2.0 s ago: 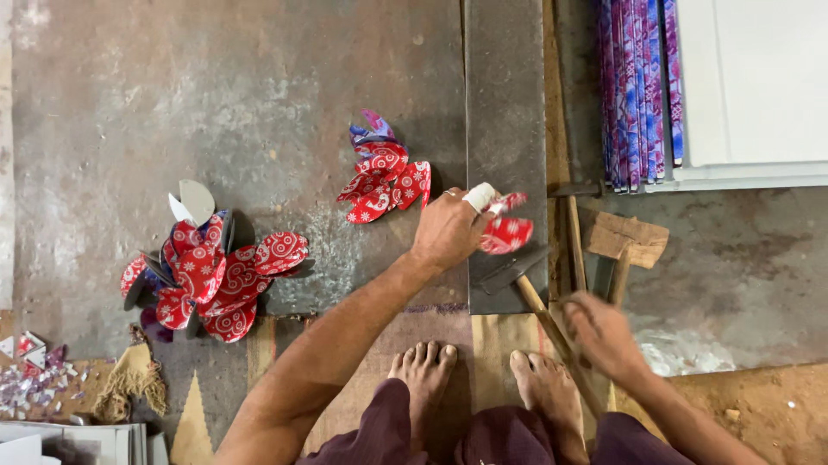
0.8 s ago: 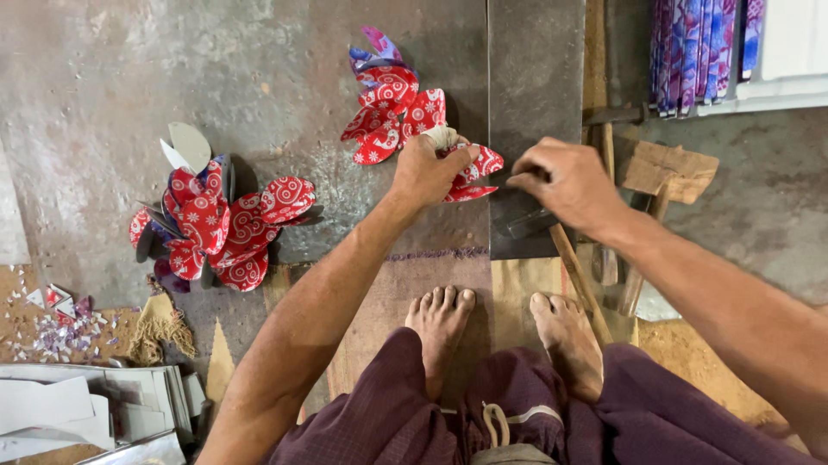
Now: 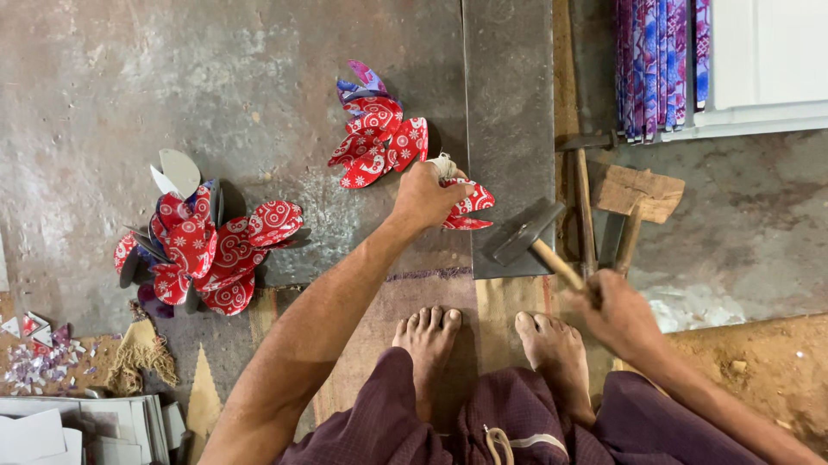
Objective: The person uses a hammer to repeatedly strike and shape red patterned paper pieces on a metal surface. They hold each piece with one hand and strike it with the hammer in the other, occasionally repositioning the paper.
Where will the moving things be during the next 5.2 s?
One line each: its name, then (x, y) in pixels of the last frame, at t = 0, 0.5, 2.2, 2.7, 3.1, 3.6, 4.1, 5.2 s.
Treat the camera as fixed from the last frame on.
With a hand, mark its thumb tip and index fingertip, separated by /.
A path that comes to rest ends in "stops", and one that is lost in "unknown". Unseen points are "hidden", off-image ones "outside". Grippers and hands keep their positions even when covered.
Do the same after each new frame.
metal hammer with wooden handle: (549, 258) (559, 226) (531, 274) stops
red patterned petal-shaped piece: (468, 204) (471, 206) hidden hidden hidden hidden (270, 208) (270, 208)
red patterned petal-shaped piece: (361, 147) (361, 147) (361, 147) (361, 147) (361, 147) (359, 146) (449, 160) (463, 163)
left hand: (470, 190)/(461, 184) (471, 189)/(462, 184) (208, 185)/(204, 196) unknown
right hand: (575, 298)/(592, 298) (575, 261)/(587, 260) (592, 277)/(592, 270) (793, 427)/(800, 429) outside outside outside (534, 168)/(526, 168)

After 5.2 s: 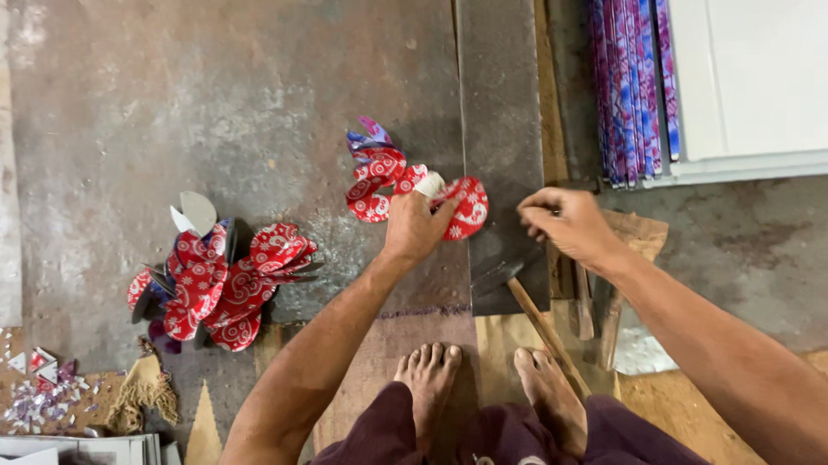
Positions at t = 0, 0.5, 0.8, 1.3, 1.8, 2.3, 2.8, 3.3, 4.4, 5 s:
metal hammer with wooden handle: (532, 311) (532, 305) (549, 286) (540, 253) (547, 256) (549, 254) (575, 246) (537, 297) (547, 311) (543, 301)
red patterned petal-shaped piece: (463, 208) (475, 216) (481, 220) (483, 223) (484, 222) (484, 223) (484, 224) (488, 223) (485, 181) (498, 201)
left hand: (457, 198)/(442, 194) (472, 207)/(460, 199) (477, 210)/(468, 204) (467, 217)/(474, 201) (467, 218)/(474, 200) (467, 220)/(474, 202) (466, 220)/(472, 206) (486, 216)/(479, 192) (459, 199)/(454, 195) (471, 212)/(466, 206)
right hand: (529, 213)/(522, 213) (546, 345)/(568, 343) (574, 317)/(589, 331) (567, 292)/(591, 303) (565, 287)/(591, 297) (564, 286)/(591, 296) (601, 291)/(609, 301) (567, 328)/(577, 353) (495, 228)/(499, 215) (563, 337)/(592, 343)

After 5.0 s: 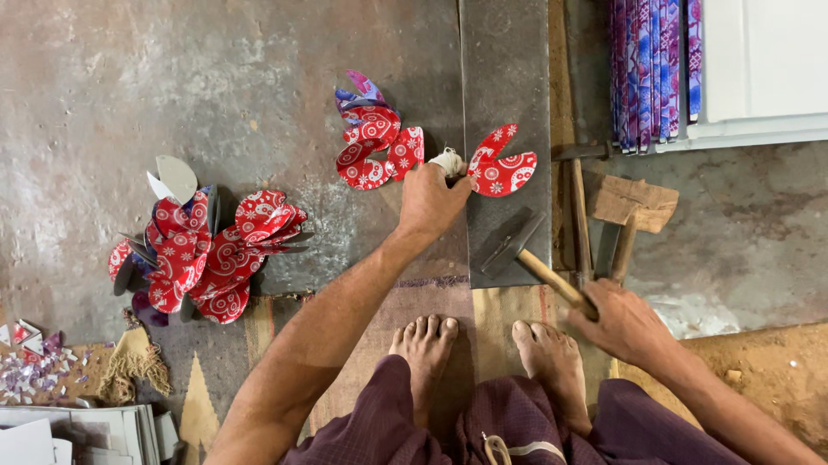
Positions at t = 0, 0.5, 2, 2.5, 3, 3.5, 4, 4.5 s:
metal hammer with wooden handle: (543, 273) (563, 231) (530, 275) (534, 286) (534, 286) (534, 286) (547, 263) (536, 231)
red patterned petal-shaped piece: (499, 165) (506, 175) (504, 182) (451, 189) (445, 201) (462, 205) (467, 208) (469, 210)
left hand: (470, 178)/(464, 172) (478, 184)/(469, 176) (478, 181)/(463, 157) (446, 174)/(449, 169) (454, 183)/(443, 186) (467, 194)/(457, 189) stops
right hand: (562, 309)/(591, 314) (590, 273)/(604, 273) (557, 296)/(560, 318) (587, 236)/(577, 231) (479, 207)/(488, 196) (552, 244)/(568, 249) (578, 298)/(594, 300) (569, 270)/(584, 272)

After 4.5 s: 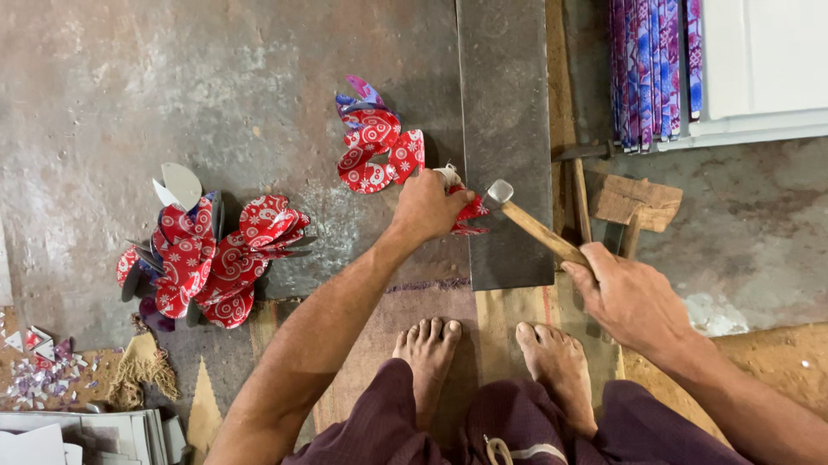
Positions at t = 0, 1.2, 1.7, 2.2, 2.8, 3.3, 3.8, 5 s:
metal hammer with wooden handle: (537, 231) (704, 292) (525, 261) (532, 273) (532, 273) (532, 273) (545, 257) (564, 243)
red patterned petal-shaped piece: (468, 212) (468, 213) (353, 222) (257, 230) stops
red patterned petal-shaped piece: (362, 172) (362, 172) (362, 172) (362, 172) (406, 200) (459, 203) (463, 209) (464, 211)
left hand: (471, 194)/(460, 195) (472, 196)/(458, 197) (295, 206)/(291, 202) (339, 166)/(322, 142) (401, 180)/(407, 174) (462, 187)/(459, 181) (467, 193)/(460, 186) (466, 192)/(459, 186)
right hand: (571, 270)/(587, 272) (601, 280)/(599, 279) (560, 279)/(563, 275) (577, 262)/(564, 259) (506, 209)/(512, 209) (541, 188)/(546, 186) (586, 298)/(607, 303) (585, 282)/(586, 300)

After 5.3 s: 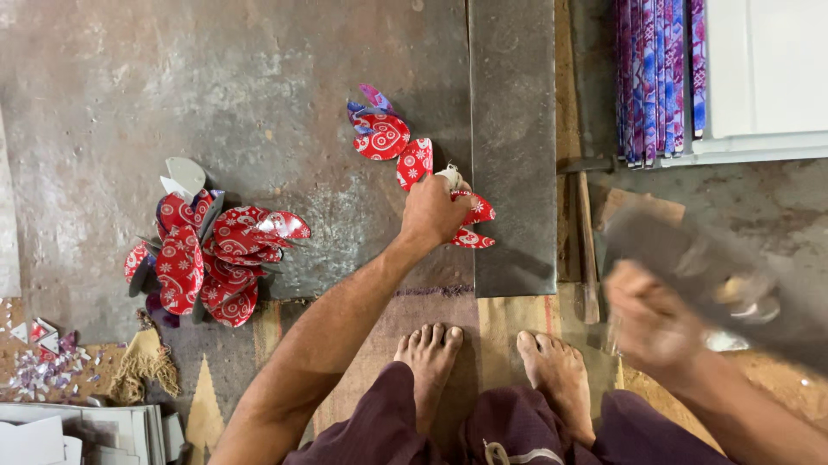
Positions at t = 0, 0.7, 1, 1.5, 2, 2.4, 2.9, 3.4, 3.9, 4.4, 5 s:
metal hammer with wooden handle: (692, 291) (545, 307) (545, 307) (545, 307) (545, 307) (548, 291) (574, 241) (553, 247) (549, 245) (667, 311) (541, 292)
red patterned petal-shaped piece: (472, 220) (488, 193) (480, 178) (471, 165) (504, 179) (504, 185) (509, 191) (510, 191) (509, 194) (511, 197) (466, 187)
left hand: (472, 201)/(464, 193) (466, 200)/(455, 192) (461, 194)/(454, 197) (456, 186)/(455, 188) (483, 193)/(473, 188) (481, 196)/(471, 191) (487, 198)/(474, 195) (486, 202)/(478, 192) (487, 203)/(477, 193) (489, 205)/(477, 196) (457, 190)/(454, 150)
right hand: (613, 290)/(623, 315) (604, 274)/(589, 264) (576, 238)/(564, 234) (505, 215)/(505, 206) (561, 284)/(569, 281) (587, 323)/(605, 320) (599, 292)/(609, 288) (582, 290)/(601, 287) (581, 288)/(598, 287) (602, 289)/(599, 310) (601, 283)/(585, 267)

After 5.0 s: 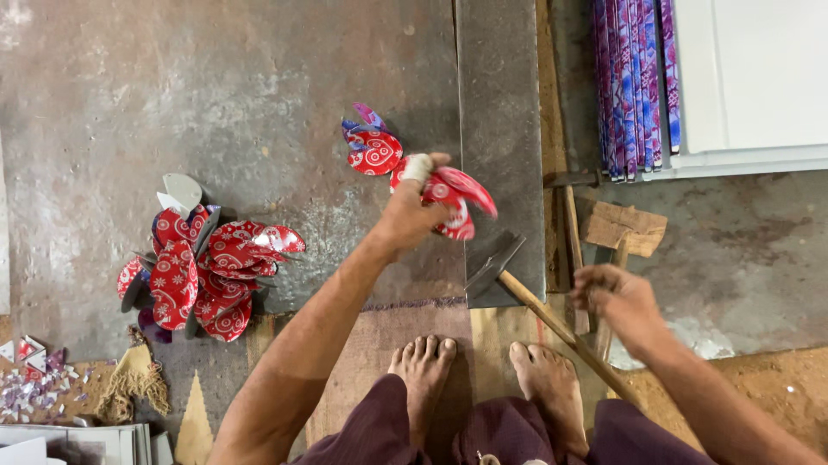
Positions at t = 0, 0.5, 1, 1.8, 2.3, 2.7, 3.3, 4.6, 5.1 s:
metal hammer with wooden handle: (530, 301) (530, 301) (530, 301) (532, 294) (559, 256) (553, 255) (621, 269) (526, 291) (526, 291)
red patterned petal-shaped piece: (458, 200) (464, 219) (457, 209) (475, 214) (480, 222) (482, 222) (482, 222) (263, 252) (263, 252)
red patterned petal-shaped piece: (400, 174) (400, 174) (400, 174) (400, 174) (400, 174) (400, 174) (400, 174) (420, 209) (473, 220)
left hand: (449, 204)/(446, 165) (456, 205)/(452, 191) (452, 200)/(445, 189) (472, 204)/(463, 194) (466, 217)/(473, 195) (466, 212)/(474, 196) (465, 219)/(472, 201) (413, 204)/(402, 198) (465, 217)/(462, 197)
right hand: (592, 293)/(576, 278) (549, 238)/(546, 238) (496, 227)/(494, 215) (562, 330)/(581, 333) (582, 299)/(589, 293) (577, 294)/(584, 285) (599, 301)/(604, 297) (584, 298)/(569, 289) (558, 255)/(557, 259)

